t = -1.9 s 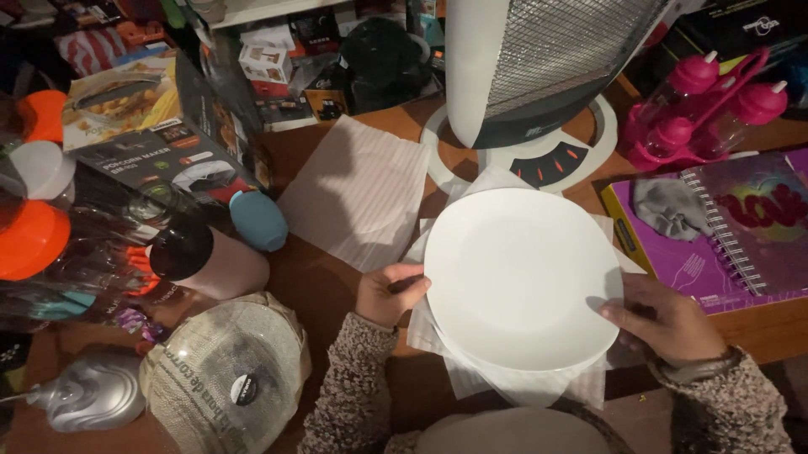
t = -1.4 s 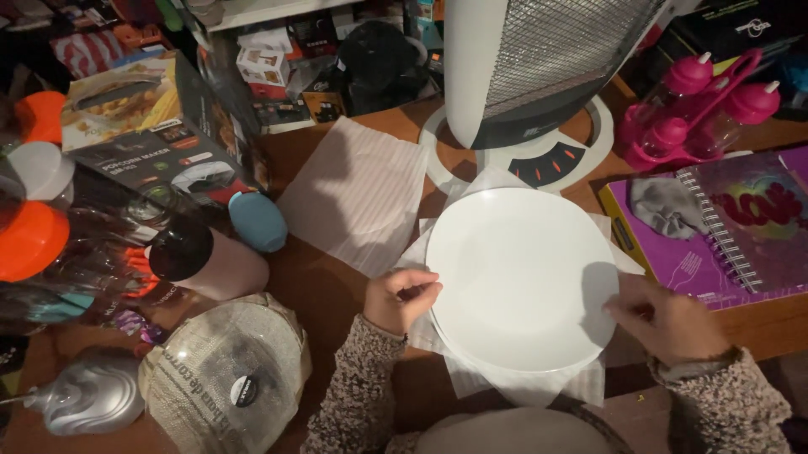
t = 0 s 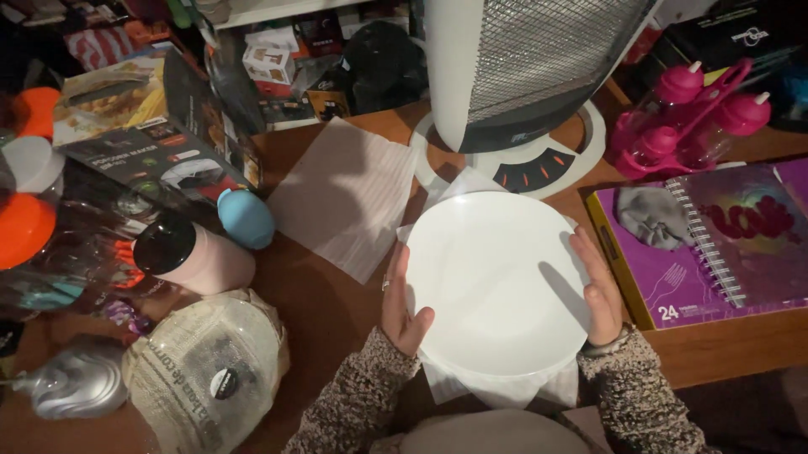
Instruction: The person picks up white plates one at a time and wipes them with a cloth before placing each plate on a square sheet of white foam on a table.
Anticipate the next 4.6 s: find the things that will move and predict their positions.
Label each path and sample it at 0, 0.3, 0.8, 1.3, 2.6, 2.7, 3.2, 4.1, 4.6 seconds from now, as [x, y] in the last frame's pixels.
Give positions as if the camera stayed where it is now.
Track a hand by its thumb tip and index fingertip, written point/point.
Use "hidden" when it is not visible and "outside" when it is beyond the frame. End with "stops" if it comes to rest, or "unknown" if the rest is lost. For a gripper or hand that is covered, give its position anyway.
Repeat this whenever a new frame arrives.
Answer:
grey cloth: [653, 217] [653, 217] [653, 217] [653, 217] [641, 206] [637, 205] [491, 217] [430, 275] [512, 217]
left hand: [435, 313]/[410, 248] [415, 307]/[404, 251] [409, 309]/[400, 253] [445, 329]/[430, 247] [427, 307]/[410, 249] [424, 308]/[407, 249] [438, 326]/[403, 252] [428, 325]/[401, 254] [436, 327]/[403, 255]
right hand: [586, 288]/[569, 235] [591, 282]/[570, 230] [616, 267]/[588, 221] [586, 269]/[568, 232] [634, 215]/[625, 199] [632, 217]/[622, 200] [494, 233]/[472, 222] [444, 290]/[421, 295] [514, 234]/[477, 235]

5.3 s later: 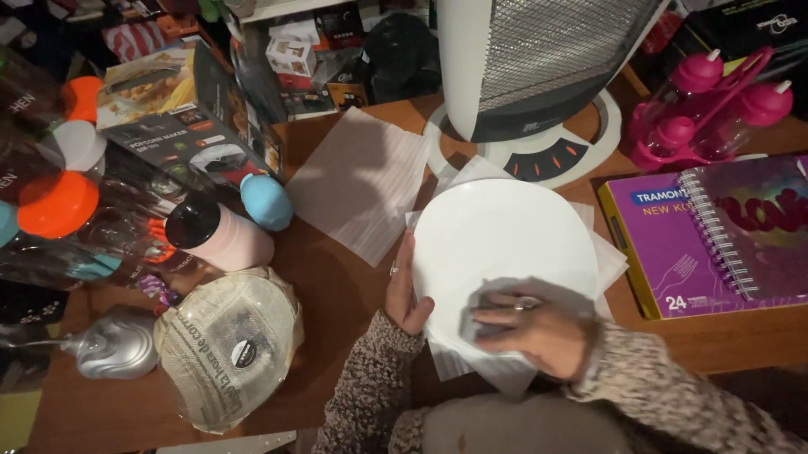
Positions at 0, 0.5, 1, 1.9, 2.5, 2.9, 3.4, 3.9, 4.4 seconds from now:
grey cloth: [494, 317] [493, 298] [476, 306] [446, 234] [471, 247] [484, 226] [504, 340] [499, 206] [558, 267]
left hand: [433, 296]/[411, 238] [435, 308]/[415, 240] [435, 308]/[414, 239] [432, 311]/[410, 235] stops
right hand: [525, 348]/[481, 345] [514, 325]/[478, 320] [494, 329]/[464, 331] [466, 254]/[433, 252] [493, 274]/[462, 270] [501, 248]/[472, 246] [533, 362]/[505, 371] [511, 232]/[480, 225] [577, 294]/[541, 290]

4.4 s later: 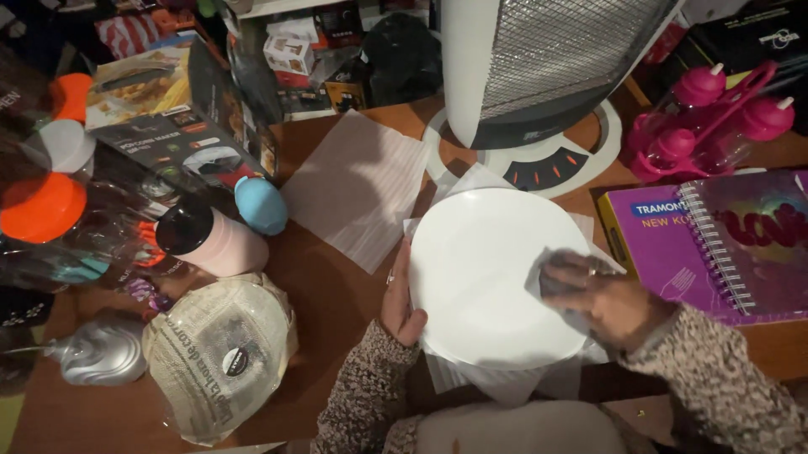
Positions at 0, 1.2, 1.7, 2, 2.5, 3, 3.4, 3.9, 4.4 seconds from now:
grey cloth: [558, 277] [444, 231] [470, 218] [456, 253] [449, 252] [536, 214] [596, 234] [655, 226] [671, 239]
left hand: [426, 322]/[410, 243] [424, 313]/[408, 239] [429, 310]/[411, 243] [428, 316]/[411, 243] [428, 314]/[411, 242] [428, 316]/[412, 245] [430, 301]/[409, 240] [413, 282]/[392, 237] [378, 267]/[367, 245]
right hand: [576, 304]/[540, 299] [463, 256]/[428, 243] [469, 252]/[458, 227] [464, 285]/[446, 268] [466, 278]/[435, 266] [540, 239]/[512, 228] [602, 255]/[584, 238] [650, 248]/[648, 224] [567, 314]/[560, 297]

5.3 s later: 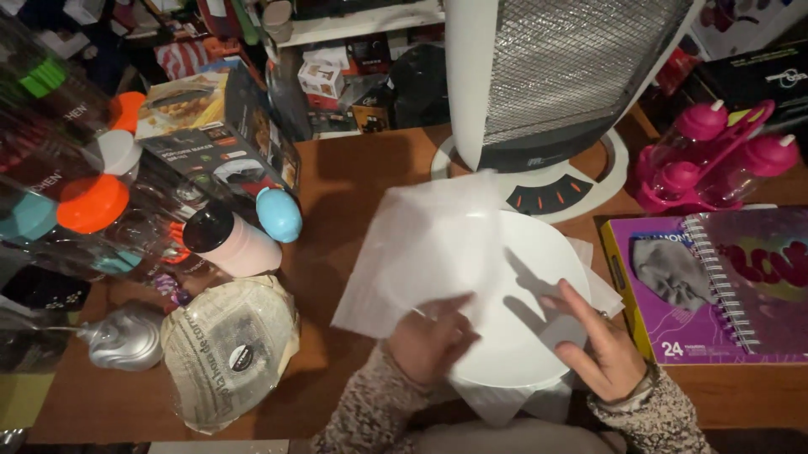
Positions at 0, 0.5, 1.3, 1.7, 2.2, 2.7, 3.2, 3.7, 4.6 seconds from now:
square white foam sheet: [419, 259] [494, 277] [494, 282] [493, 285] [491, 276] [487, 292] [493, 298] stops
left hand: [471, 335]/[459, 329] [503, 395]/[491, 357] [402, 299]/[395, 271] [392, 303]/[396, 277] [394, 309]/[392, 280] [388, 301]/[396, 280] [398, 300]/[396, 278] [394, 299]/[391, 273] [405, 303]/[394, 274]
right hand: [558, 348]/[560, 286] [565, 346]/[554, 313] [579, 328]/[631, 258] [576, 326]/[615, 258] [575, 288]/[612, 232] [560, 280]/[586, 238] [576, 293]/[589, 265] [593, 316]/[603, 269] [491, 356]/[482, 306]

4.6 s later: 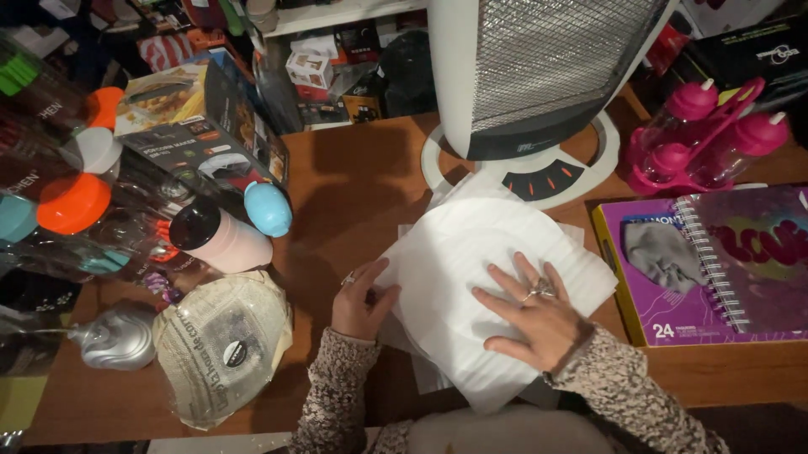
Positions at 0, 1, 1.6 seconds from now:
left hand: [399, 292]/[388, 264] [454, 325]/[445, 281] [491, 360]/[482, 289]
right hand: [487, 344]/[477, 293] [490, 345]/[478, 288] [519, 357]/[507, 299]

